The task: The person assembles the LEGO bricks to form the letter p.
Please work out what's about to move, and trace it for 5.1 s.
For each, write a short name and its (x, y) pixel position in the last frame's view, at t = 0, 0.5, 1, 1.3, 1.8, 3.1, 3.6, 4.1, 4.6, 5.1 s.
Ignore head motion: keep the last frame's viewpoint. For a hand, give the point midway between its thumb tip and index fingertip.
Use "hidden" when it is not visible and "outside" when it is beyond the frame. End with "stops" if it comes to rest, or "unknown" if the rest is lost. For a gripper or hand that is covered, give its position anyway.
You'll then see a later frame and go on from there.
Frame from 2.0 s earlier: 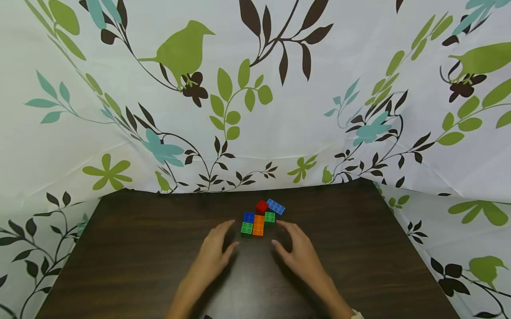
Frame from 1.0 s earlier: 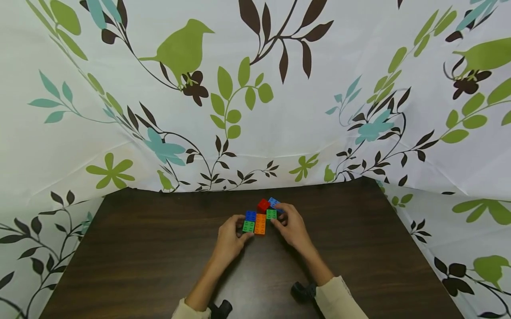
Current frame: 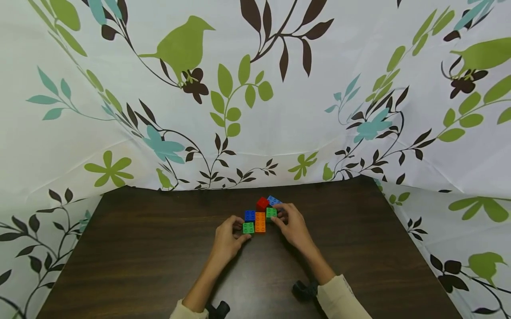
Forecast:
green square LEGO brick: (248, 228) (247, 232) (246, 234) stops
green square LEGO brick: (271, 213) (272, 215) (267, 216) (261, 218) (251, 222) (246, 230) stops
right hand: (270, 216) (271, 217) (266, 219) (260, 222) (251, 226) (243, 234) (244, 234) (244, 234) (252, 232) (260, 227)

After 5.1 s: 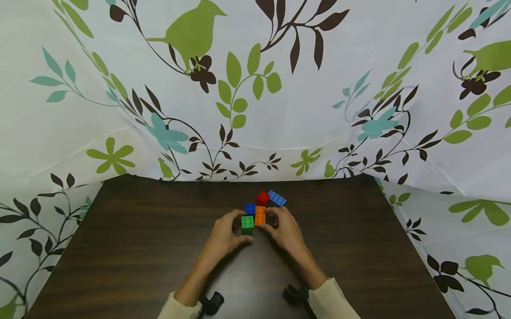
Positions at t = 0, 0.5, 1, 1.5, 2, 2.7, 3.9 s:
right hand: (260, 221) (259, 224) (259, 222) (262, 224) (266, 224) (268, 214) (256, 220)

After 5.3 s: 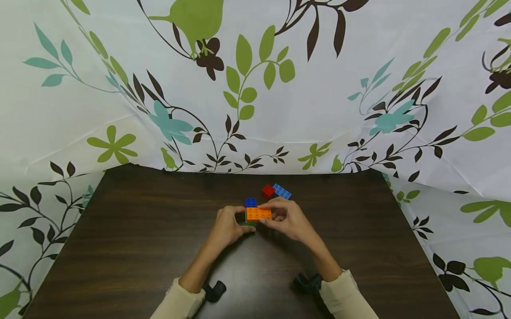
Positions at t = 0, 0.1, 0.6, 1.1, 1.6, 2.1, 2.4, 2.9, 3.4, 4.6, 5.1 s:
right hand: (258, 217) (258, 218) (255, 218) (257, 219) (258, 218) (261, 216) (268, 211) (270, 195) stops

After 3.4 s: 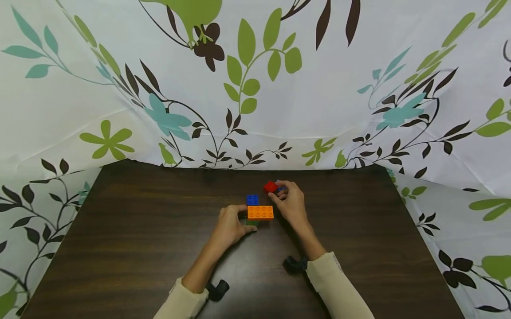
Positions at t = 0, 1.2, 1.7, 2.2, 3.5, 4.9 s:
red square LEGO brick: (271, 187) (273, 190) (272, 190) (270, 192) (256, 206) (256, 207)
right hand: (271, 191) (273, 192) (273, 190) (271, 191) (256, 205) (256, 210)

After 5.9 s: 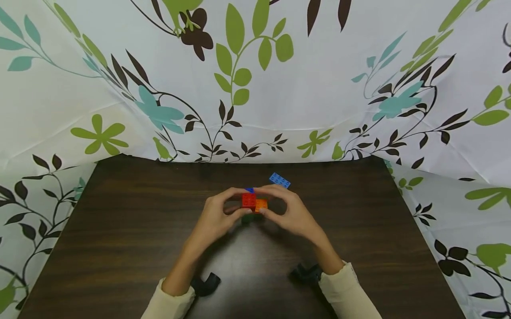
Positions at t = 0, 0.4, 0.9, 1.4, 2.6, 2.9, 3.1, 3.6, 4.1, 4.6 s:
dark blue square LEGO brick: (249, 191) (249, 191) (249, 191) (248, 191) (261, 185) (266, 184) (268, 187) (270, 192) (271, 199) (271, 200)
right hand: (255, 201) (263, 193) (254, 194) (248, 197) (260, 187) (265, 186) (268, 189) (270, 193) (271, 201) (270, 203)

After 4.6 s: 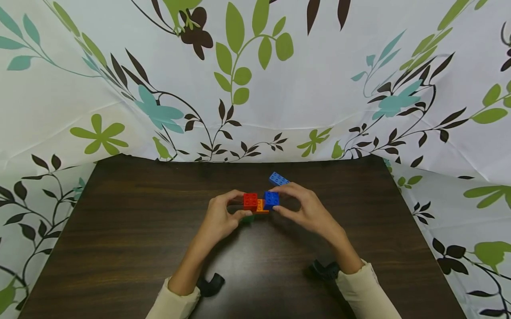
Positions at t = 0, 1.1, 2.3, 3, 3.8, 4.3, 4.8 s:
right hand: (270, 202) (269, 204) (287, 192) (283, 185) stops

